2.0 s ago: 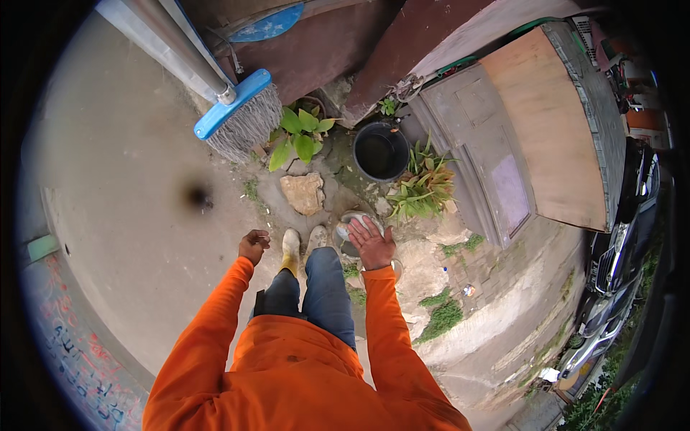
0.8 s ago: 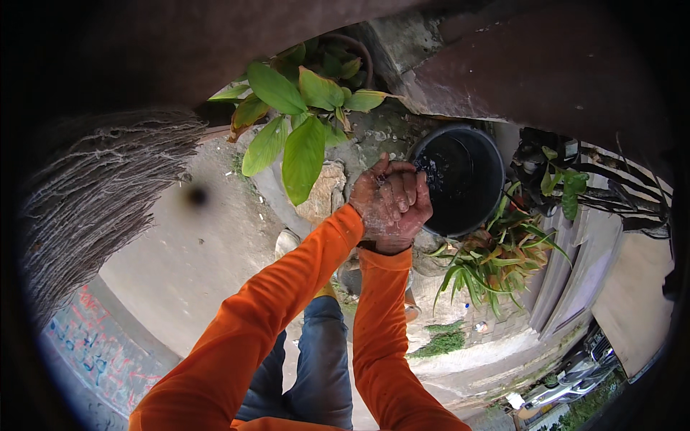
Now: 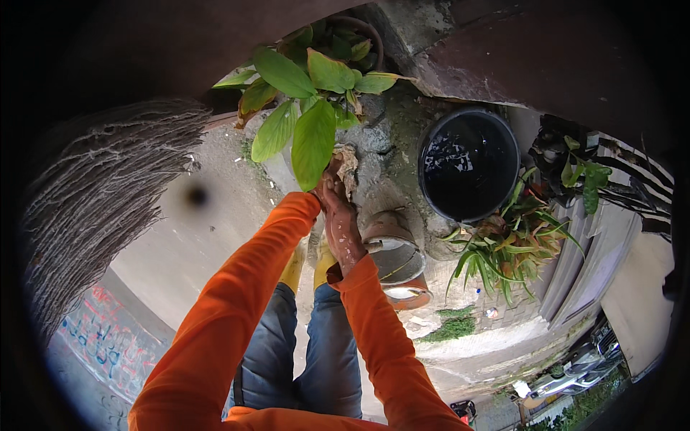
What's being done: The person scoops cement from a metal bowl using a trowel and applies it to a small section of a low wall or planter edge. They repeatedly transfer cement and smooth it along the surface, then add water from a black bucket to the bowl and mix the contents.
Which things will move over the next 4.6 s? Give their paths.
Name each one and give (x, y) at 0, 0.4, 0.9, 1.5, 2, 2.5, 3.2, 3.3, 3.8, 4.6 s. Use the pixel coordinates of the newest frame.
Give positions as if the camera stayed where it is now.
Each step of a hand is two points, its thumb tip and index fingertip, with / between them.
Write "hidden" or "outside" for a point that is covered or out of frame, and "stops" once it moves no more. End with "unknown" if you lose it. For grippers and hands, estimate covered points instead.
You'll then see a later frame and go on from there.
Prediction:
cement-coated bucket with yellow handle: (392, 253) (392, 253) (392, 253) (392, 253) (392, 253) (392, 253) (392, 253) (392, 253) (384, 265) (391, 255)
wooden-handled trowel: hidden hidden hidden hidden hidden hidden hidden hidden (373, 261) (379, 248)
left hand: (353, 177)/(347, 155) (332, 170)/(336, 158) (391, 154)/(392, 146) (428, 185)/(427, 165) (335, 149)/(324, 136) (324, 177)/(330, 153) (366, 175)/(369, 173) (349, 179)/(344, 173) (244, 224)/(245, 222) (224, 253)/(227, 243)
right hand: (331, 184)/(328, 171) (474, 155)/(470, 155) (444, 157)/(437, 157) (451, 155)/(441, 157) (361, 216)/(354, 206) (454, 155)/(447, 153) (370, 158)/(376, 150) (349, 180)/(352, 165) (380, 282)/(376, 289) (344, 287)/(351, 285)

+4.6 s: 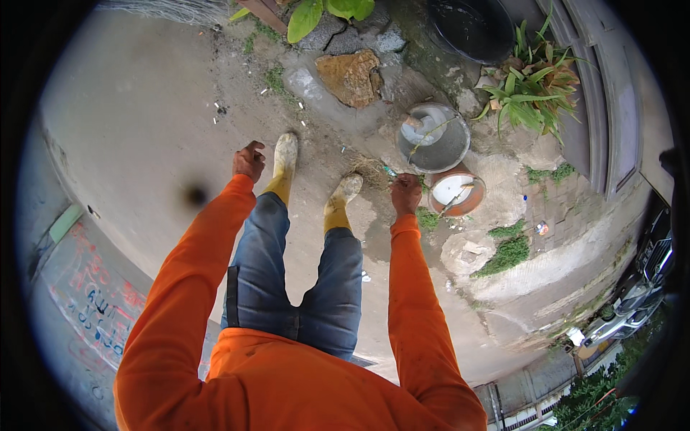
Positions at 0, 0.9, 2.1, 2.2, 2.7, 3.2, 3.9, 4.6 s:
cement-coated bucket with yellow handle: (433, 138) (268, 115) (224, 107) (224, 107) (224, 107) (224, 107) (224, 106) (234, 91)
wooden-handled trowel: (419, 128) (270, 112) (216, 102) (216, 102) (216, 102) (216, 102) (238, 91) (271, 81)
flat tan rock: (349, 78) (349, 78) (344, 79) (347, 78) (372, 108) (343, 101) stops
left hand: (261, 161)/(263, 150) (196, 189)/(197, 185) (215, 151)/(216, 154) (206, 149)/(208, 151) (184, 119)/(184, 121) (188, 127)/(210, 126) (224, 132)/(231, 135) (209, 95)/(206, 103)
right hand: (395, 177)/(401, 176) (300, 102)/(303, 110) (345, 65)/(363, 51) (349, 68)/(366, 52) (385, 100)/(407, 107) (303, 71)/(307, 58) (238, 80)/(234, 74) (286, 97)/(294, 91)

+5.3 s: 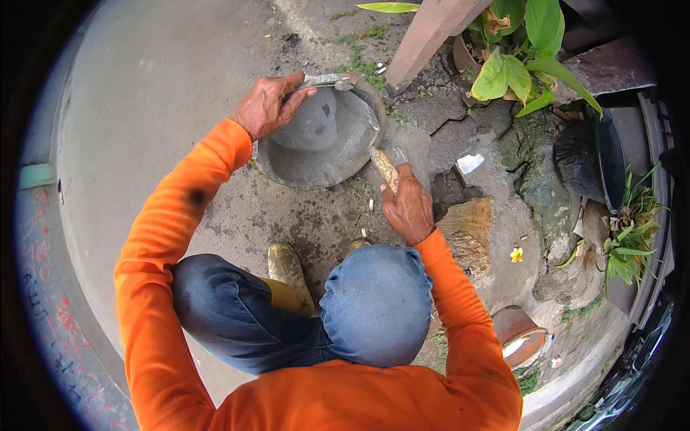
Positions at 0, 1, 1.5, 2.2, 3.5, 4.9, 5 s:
cement-coated bucket with yellow handle: (318, 131) (310, 128) (318, 133) (320, 133) (318, 144) (303, 118) (303, 117)
wooden-handled trowel: (373, 150) (355, 140) (335, 164) (335, 161) (362, 138) (392, 184) (422, 181)
left hand: (311, 93)/(299, 91) (294, 86)/(281, 87) (310, 96)/(298, 92) (299, 89)/(287, 91) (299, 102)/(287, 100) (270, 74)/(254, 89) (268, 75)/(252, 90)
right hand: (385, 188)/(398, 171) (367, 162)/(382, 154) (345, 182)/(359, 172) (348, 187)/(360, 179) (372, 161)/(382, 151) (396, 207)/(385, 212) (434, 208)/(421, 212)

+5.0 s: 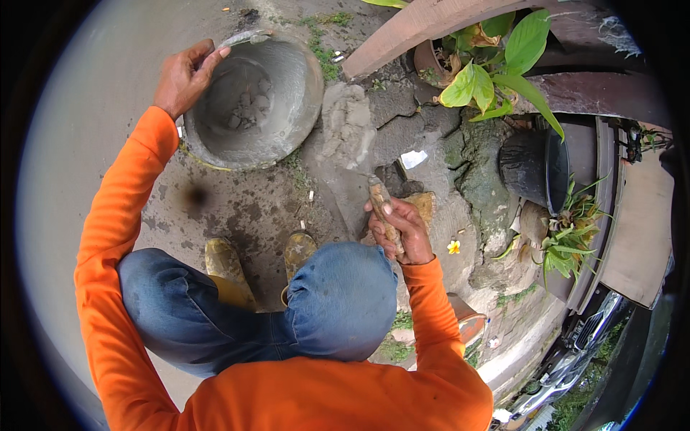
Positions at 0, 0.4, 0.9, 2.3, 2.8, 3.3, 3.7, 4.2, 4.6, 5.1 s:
cement-coated bucket with yellow handle: (252, 101) (250, 98) (254, 99) (274, 119) (277, 128) (256, 115) (255, 115) (255, 114) (255, 116) (257, 125)
wooden-handled trowel: (369, 176) (469, 152) (439, 163) (298, 129) (304, 98) (276, 139) (296, 97) (278, 127) (265, 119) (280, 96)
left hand: (224, 51)/(203, 67) (221, 48)/(200, 66) (228, 47)/(208, 61) (278, 72)/(255, 75) (283, 75)/(256, 81) (239, 61)/(219, 75) (232, 63)/(213, 74) (232, 65)/(215, 74) (229, 64)/(210, 75) (244, 81)/(227, 84)
right hand: (384, 206)/(369, 209) (459, 168)/(470, 168) (434, 174)/(445, 178) (316, 153)/(314, 142) (303, 146)/(302, 140) (299, 158)/(293, 137) (303, 152)/(293, 131) (296, 152)/(284, 130) (290, 153)/(278, 129) (303, 130)/(300, 123)

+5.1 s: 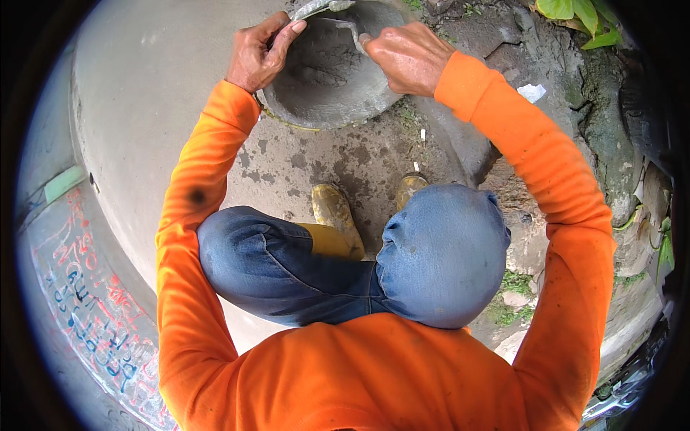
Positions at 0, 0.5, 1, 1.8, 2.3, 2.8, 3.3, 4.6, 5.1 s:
cement-coated bucket with yellow handle: (336, 64) (347, 67) (344, 72) (327, 47) (312, 43) (322, 40) (356, 59) (354, 48) (361, 57)
wooden-handled trowel: (354, 31) (384, 63) (404, 82) (337, 99) (567, 130) (569, 109) (385, 58) (384, 36) (397, 36)
left hand: (304, 25)/(289, 33) (329, 31)/(315, 28) (340, 59)/(320, 56) (255, 28)/(252, 51) (243, 30)/(240, 55) (268, 15)/(259, 40) (337, 24)/(320, 30) (324, 5)/(305, 21) (352, 20)/(334, 26)
right hand: (392, 62)/(386, 55) (425, 89)/(408, 72) (416, 102)/(415, 82) (362, 131)/(350, 108) (570, 157)/(564, 141) (561, 118)/(571, 117) (418, 95)/(406, 68) (418, 79)/(408, 67) (412, 82)/(407, 74)

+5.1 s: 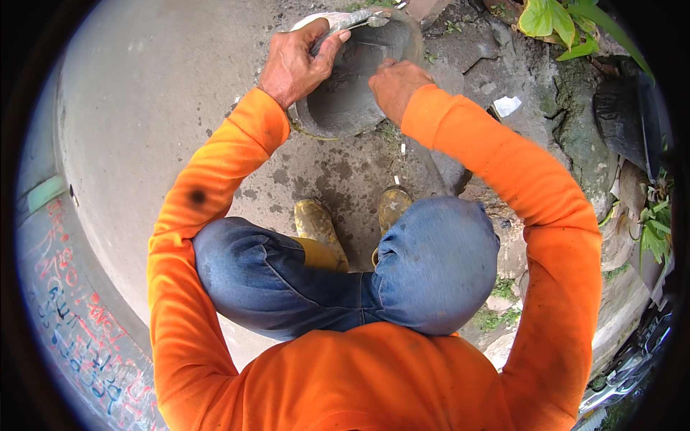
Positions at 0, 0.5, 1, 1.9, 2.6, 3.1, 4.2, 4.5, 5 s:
cement-coated bucket with yellow handle: (351, 73) (344, 81) (351, 69) (333, 52) (329, 50) (337, 49) (333, 56) (342, 59) (327, 62)
wooden-handled trowel: (384, 54) (380, 103) (337, 112) (559, 95) (541, 90) (524, 73) hidden hidden hidden
left hand: (346, 37)/(327, 42) (325, 61)/(302, 70) (316, 38)/(297, 56) (280, 18)/(264, 44) (268, 18)/(256, 43) (285, 15)/(267, 39) (297, 18)/(294, 27) (313, 26)/(305, 34) (288, 38)/(282, 45)
right hand: (396, 98)/(392, 90) (380, 119)/(378, 92) (348, 139)/(335, 124) (550, 108)/(564, 102) (540, 92)/(536, 94) (532, 73)/(522, 69) (497, 115)/(488, 108) (413, 100)/(406, 92) (402, 110)/(395, 97)

